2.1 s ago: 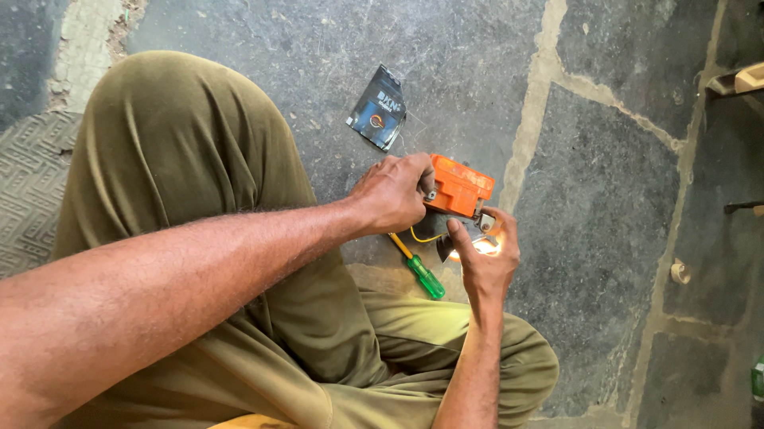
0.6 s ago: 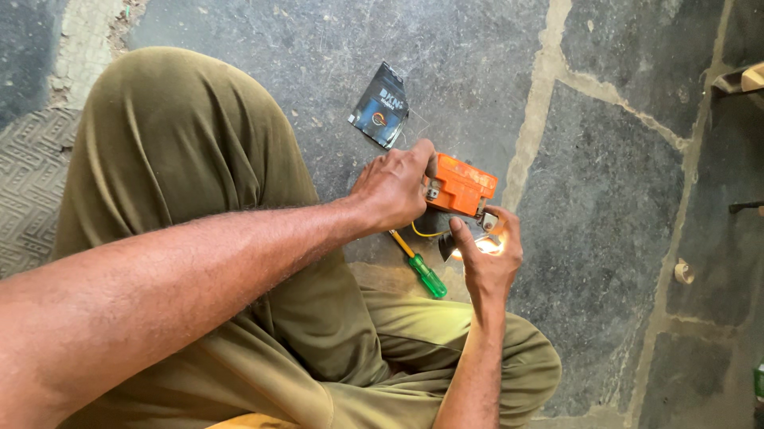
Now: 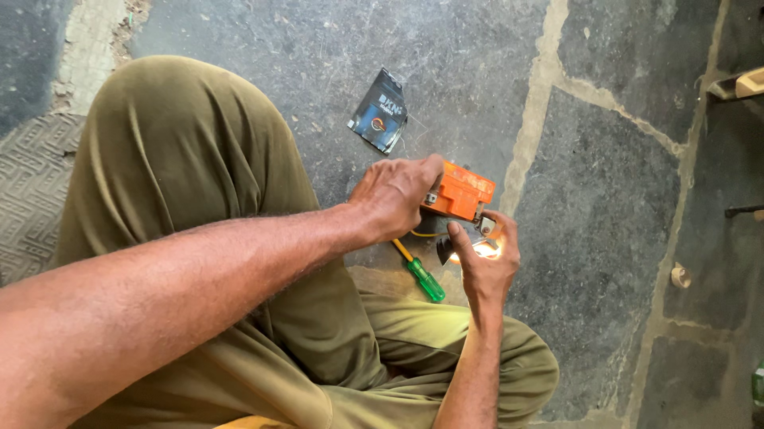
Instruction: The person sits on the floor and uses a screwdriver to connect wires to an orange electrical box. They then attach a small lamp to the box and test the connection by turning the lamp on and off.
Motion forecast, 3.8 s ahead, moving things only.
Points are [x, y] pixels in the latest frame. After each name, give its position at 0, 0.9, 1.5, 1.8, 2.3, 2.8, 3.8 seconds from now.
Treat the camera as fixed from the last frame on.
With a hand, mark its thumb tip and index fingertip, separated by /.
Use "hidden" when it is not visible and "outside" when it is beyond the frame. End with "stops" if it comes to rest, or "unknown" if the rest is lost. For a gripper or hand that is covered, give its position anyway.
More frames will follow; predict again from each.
left hand: [413, 196]/[427, 177] [413, 195]/[417, 195] [422, 200]/[425, 165] [422, 203]/[436, 160] [417, 188]/[429, 156] [416, 181]/[422, 150] [425, 158]/[432, 120]
right hand: [452, 226]/[485, 214] [453, 227]/[486, 215] [449, 224]/[483, 214] [449, 224]/[485, 212] [473, 233]/[498, 232] [409, 286]/[416, 285] [437, 382]/[416, 324]

